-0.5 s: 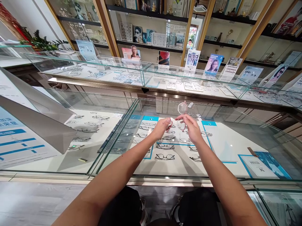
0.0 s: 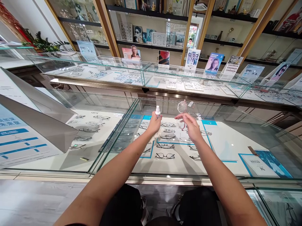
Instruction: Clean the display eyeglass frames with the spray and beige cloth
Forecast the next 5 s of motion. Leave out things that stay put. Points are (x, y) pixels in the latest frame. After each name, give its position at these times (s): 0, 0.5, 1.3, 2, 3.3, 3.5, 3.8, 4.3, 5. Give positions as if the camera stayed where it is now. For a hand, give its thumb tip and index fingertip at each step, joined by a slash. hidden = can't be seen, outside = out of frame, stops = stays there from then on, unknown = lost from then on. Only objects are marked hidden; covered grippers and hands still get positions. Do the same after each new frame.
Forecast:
beige cleaning cloth: (154, 137) (154, 137) (153, 138) (168, 124) (175, 128) (175, 128) (175, 128) (177, 125) (175, 123)
thin round eyeglasses with tag: (182, 116) (182, 116) (182, 115) (180, 117) (184, 115) (182, 116) (184, 115) (185, 114) (190, 112)
left hand: (161, 117)/(161, 115) (160, 117)/(153, 111) (163, 130)/(164, 130) (165, 112)/(163, 110) (174, 119)/(172, 120) (174, 118)/(172, 120) (170, 119)/(169, 121) (174, 124)/(172, 125) (169, 123)/(170, 122)
right hand: (184, 115)/(176, 119) (184, 116)/(177, 119) (184, 115)/(178, 119) (182, 117)/(176, 121) (188, 114)/(182, 118) (186, 116)/(181, 119) (187, 114)/(183, 117) (189, 114)/(184, 117) (193, 112)/(188, 115)

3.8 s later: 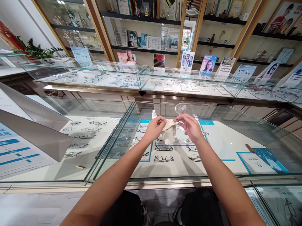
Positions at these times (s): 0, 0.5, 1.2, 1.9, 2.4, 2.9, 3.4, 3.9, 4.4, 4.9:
beige cleaning cloth: (169, 131) (172, 128) (171, 125) (169, 124) (170, 134) (164, 126) (165, 120) (169, 119) (166, 120) (165, 120)
thin round eyeglasses with tag: (180, 117) (181, 116) (185, 114) (182, 115) (177, 118) (175, 120) (174, 123) (173, 124) (171, 126) (170, 125)
left hand: (167, 121)/(166, 124) (171, 126)/(169, 127) (166, 125)/(166, 124) (160, 125)/(168, 120) (171, 124)/(173, 123) (162, 114)/(158, 121) (163, 114)/(159, 119) (164, 114)/(164, 121) (166, 116)/(163, 117) (167, 117)/(163, 114)
right hand: (183, 116)/(179, 119) (184, 115)/(180, 119) (188, 114)/(183, 117) (184, 116)/(180, 119) (181, 118)/(176, 121) (178, 120)/(173, 125) (175, 122)/(171, 126) (173, 122)/(169, 128) (171, 124)/(166, 130) (170, 125)/(165, 130)

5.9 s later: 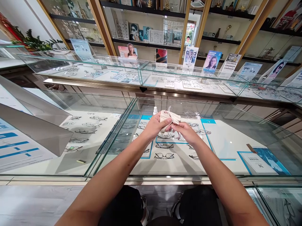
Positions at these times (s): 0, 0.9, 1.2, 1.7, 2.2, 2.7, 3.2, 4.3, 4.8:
beige cleaning cloth: (168, 119) (168, 119) (168, 120) (169, 122) (168, 122) (168, 122) (168, 121) (159, 139) (164, 130)
thin round eyeglasses with tag: (172, 125) (172, 125) (174, 125) (170, 126) (171, 126) (173, 125) (173, 125) (174, 128) (171, 117)
left hand: (173, 119)/(171, 119) (170, 118)/(171, 118) (170, 119)/(171, 117) (168, 114)/(170, 121) (171, 118)/(171, 121) (172, 125)/(173, 120) (166, 111)/(171, 115) (165, 123)/(167, 131) (166, 121)/(168, 127)
right hand: (170, 126)/(166, 130) (171, 127)/(169, 129) (174, 124)/(171, 127) (171, 127)/(169, 130) (171, 128)/(169, 131) (174, 127)/(171, 129) (175, 124)/(171, 127) (184, 131)/(179, 134) (178, 121)/(174, 120)

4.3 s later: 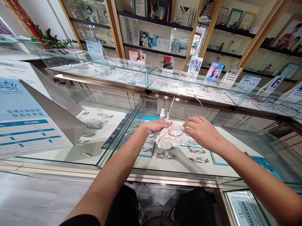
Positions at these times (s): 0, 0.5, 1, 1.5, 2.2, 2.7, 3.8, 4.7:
beige cleaning cloth: (166, 137) (171, 130) (172, 128) (175, 128) (176, 128) (175, 129) (173, 130) (163, 123)
thin round eyeglasses with tag: (180, 128) (178, 118) (179, 118) (179, 118) (178, 118) (177, 118) (177, 119) (190, 115)
left hand: (173, 123)/(172, 131) (173, 121)/(174, 127) (176, 122)/(177, 126) (177, 121)/(178, 123) (180, 126)/(180, 125) (179, 122)/(180, 123) (179, 122)/(175, 126) (168, 114)/(169, 120)
right hand: (189, 131)/(184, 134) (184, 122)/(181, 121) (180, 119)/(177, 119) (179, 118)/(176, 118) (178, 119)/(175, 119) (179, 119)/(175, 119) (178, 120)/(176, 120) (191, 114)/(188, 113)

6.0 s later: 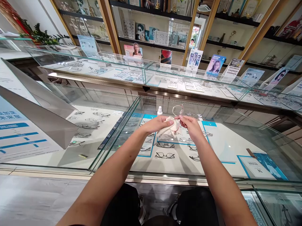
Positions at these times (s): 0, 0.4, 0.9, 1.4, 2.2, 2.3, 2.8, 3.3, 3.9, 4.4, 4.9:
beige cleaning cloth: (170, 128) (170, 129) (171, 129) (174, 128) (175, 128) (175, 129) (176, 125) (175, 128) stops
left hand: (175, 123)/(176, 128) (176, 123)/(176, 128) (175, 119)/(177, 124) (177, 119)/(180, 123) (181, 125)/(182, 121) (180, 123)/(183, 119) (179, 126)/(182, 122) (178, 120)/(181, 119) (179, 119)/(182, 119) (178, 118)/(180, 118) (178, 120)/(180, 119)

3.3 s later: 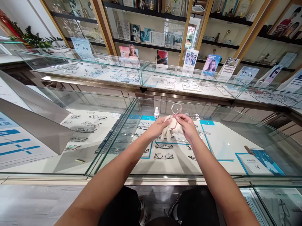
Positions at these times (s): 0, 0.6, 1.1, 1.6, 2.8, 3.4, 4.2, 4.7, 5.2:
beige cleaning cloth: (172, 129) (173, 128) (170, 127) (171, 129) (170, 126) (164, 120) (159, 130) (160, 128) (165, 120)
thin round eyeglasses with tag: (175, 116) (176, 116) (176, 117) (175, 117) (175, 116) (184, 110) (166, 126) (165, 126) (170, 123)
left hand: (175, 120)/(178, 119) (175, 120)/(178, 119) (174, 118)/(177, 118) (175, 121)/(177, 120) (176, 121)/(175, 122) (164, 110)/(166, 116) (164, 115)/(165, 123) (166, 117)/(167, 121) (167, 113)/(169, 117)
right hand: (176, 117)/(176, 118) (178, 116)/(177, 117) (175, 118)/(174, 118) (175, 118)/(175, 119) (176, 118)/(175, 119) (184, 113)/(184, 114) (170, 127)/(163, 127) (170, 126)/(164, 124) (171, 120)/(168, 122)

